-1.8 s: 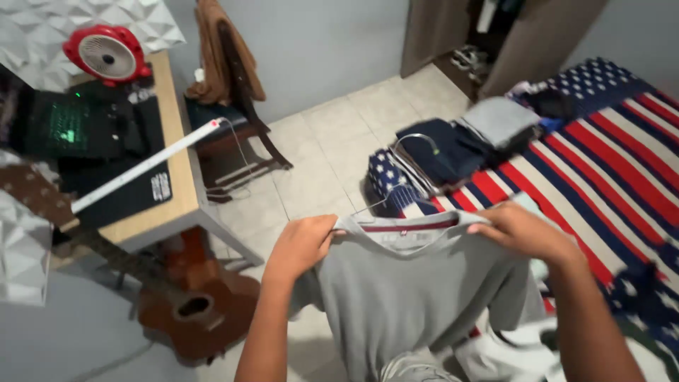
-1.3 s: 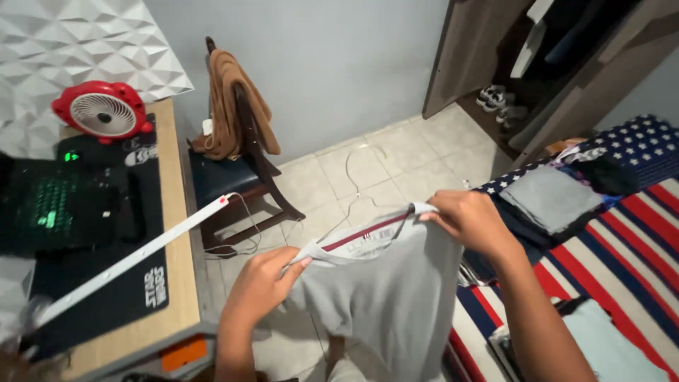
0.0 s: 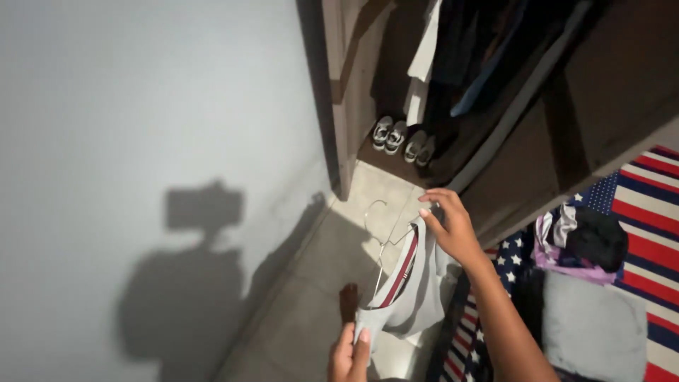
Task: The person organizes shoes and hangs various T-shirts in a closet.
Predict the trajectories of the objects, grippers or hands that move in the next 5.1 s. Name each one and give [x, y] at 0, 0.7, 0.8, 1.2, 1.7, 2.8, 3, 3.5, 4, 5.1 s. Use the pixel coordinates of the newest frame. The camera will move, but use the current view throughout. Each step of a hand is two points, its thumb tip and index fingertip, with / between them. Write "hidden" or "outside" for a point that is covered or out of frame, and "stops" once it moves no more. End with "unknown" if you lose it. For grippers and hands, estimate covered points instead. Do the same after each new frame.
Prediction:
gray T-shirt on hanger: [408, 292] [395, 49] [395, 37] [400, 7] [414, 9] [507, 26] [416, 65] stops
left hand: [365, 333]/[368, 322] [384, 89]/[386, 93] [391, 69]/[391, 72] [410, 19]/[407, 12] outside [497, 42]/[502, 29] [469, 17]/[473, 14] [443, 128]/[445, 134] outside outside
right hand: [422, 213]/[423, 202] [428, 13]/outside outside outside outside [507, 54]/[537, 42] [481, 19]/[497, 10] [466, 173]/[468, 170] outside outside

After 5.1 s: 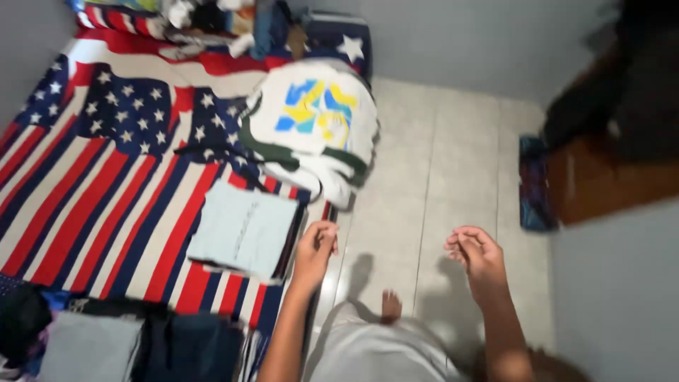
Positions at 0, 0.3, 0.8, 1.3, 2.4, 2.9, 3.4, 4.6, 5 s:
white T-shirt with blue and yellow print on hanger: [315, 111] [315, 111] [315, 111] [308, 115] [333, 63] [408, 193] outside outside outside
left hand: [334, 231]/[337, 229] [314, 157]/[316, 157] [276, 117]/[273, 116] [259, 126]/[245, 131] [385, 94]/[384, 88] [488, 200]/[502, 203] outside outside outside
right hand: [463, 233]/[457, 229] [421, 103]/[414, 104] [317, 44]/[316, 47] [271, 74]/[256, 67] [279, 6]/[269, 3] [321, 201]/[317, 209] outside outside outside

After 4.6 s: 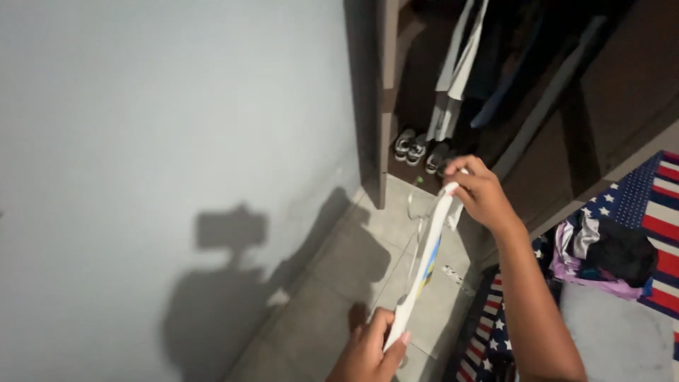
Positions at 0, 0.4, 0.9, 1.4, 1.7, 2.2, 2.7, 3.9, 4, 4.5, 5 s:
white T-shirt with blue and yellow print on hanger: [426, 260] [427, 172] [411, 107] [429, 71] [458, 83] [440, 94] [435, 82] [451, 77] [451, 77] [451, 77] hidden
left hand: [408, 336]/[400, 327] [399, 154]/[397, 160] [431, 68]/[427, 72] outside/[448, 3] outside outside/[462, 2] [459, 8]/[455, 4] [434, 99]/[440, 97] [435, 125]/[441, 123] [486, 267]/[491, 271] outside
right hand: [449, 184]/[449, 179] [441, 92]/[434, 82] [420, 35]/[417, 29] outside outside [475, 6]/[473, 3] [472, 8]/outside [456, 74]/[455, 73] [450, 111]/[449, 111] [508, 376]/[509, 369] outside

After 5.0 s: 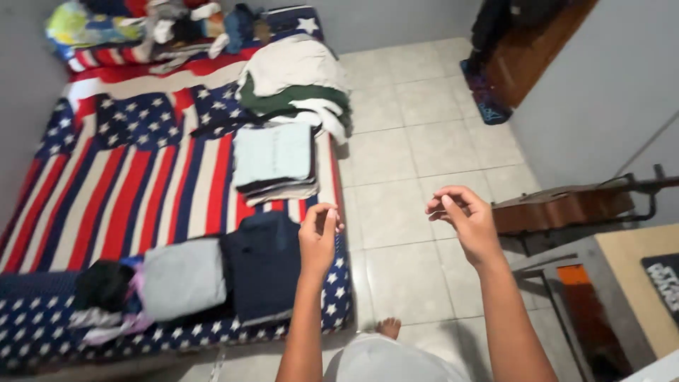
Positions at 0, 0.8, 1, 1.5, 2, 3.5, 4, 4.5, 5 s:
plain white T-shirt on hanger: [295, 66] [295, 66] [295, 66] [295, 66] [279, 59] [334, 18] [390, 179] outside outside
left hand: [332, 212]/[335, 209] [354, 86]/[356, 88] [329, 87]/[331, 90] [271, 97]/[267, 101] [261, 81]/[261, 88] [389, 7]/outside [486, 182]/[505, 192] outside outside
right hand: [443, 198]/[435, 198] [408, 37]/[404, 43] [378, 17]/[377, 26] [318, 14]/[320, 22] [287, 18]/[288, 24] outside [279, 169]/[265, 179] outside outside

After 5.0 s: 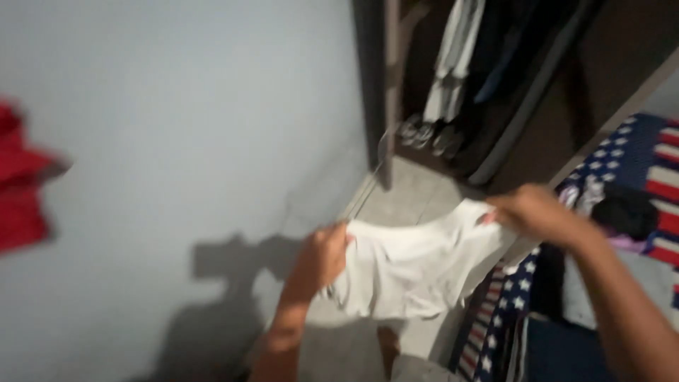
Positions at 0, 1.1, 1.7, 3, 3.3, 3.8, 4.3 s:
plain white T-shirt on hanger: [414, 260] [418, 71] [429, 23] [440, 36] [440, 36] [440, 36] hidden
left hand: [351, 240]/[346, 232] [418, 44]/[420, 45] outside [437, 5]/outside [442, 28]/[445, 24] [474, 170]/[481, 169] outside
right hand: [490, 215]/[485, 206] [417, 31]/[413, 37] outside outside [458, 34]/[459, 30] [477, 212]/[482, 207] outside

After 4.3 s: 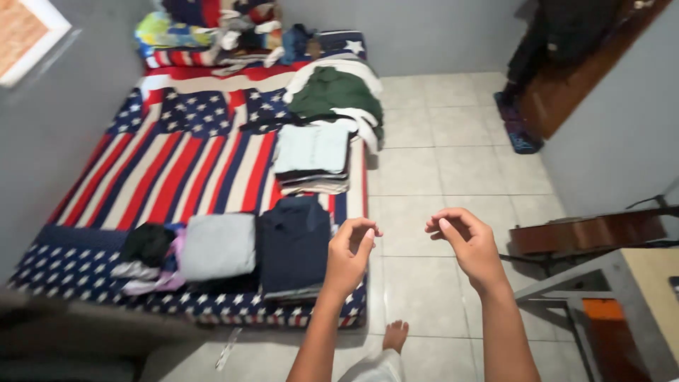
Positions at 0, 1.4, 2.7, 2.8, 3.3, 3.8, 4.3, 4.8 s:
green T-shirt on hanger: [334, 93] [334, 93] [324, 72] [326, 57] outside [383, 59] [392, 183] [317, 348]
left hand: [372, 232]/[374, 225] [359, 57]/[359, 56] [295, 71]/[291, 72] [298, 54]/[294, 55] outside [420, 1]/outside [485, 184]/[504, 202] outside
right hand: [439, 222]/[432, 219] [378, 49]/[375, 53] [305, 37]/[300, 38] [310, 22]/[307, 25] outside [321, 20]/[315, 26] [322, 145]/[305, 147] [211, 302]/[199, 306]

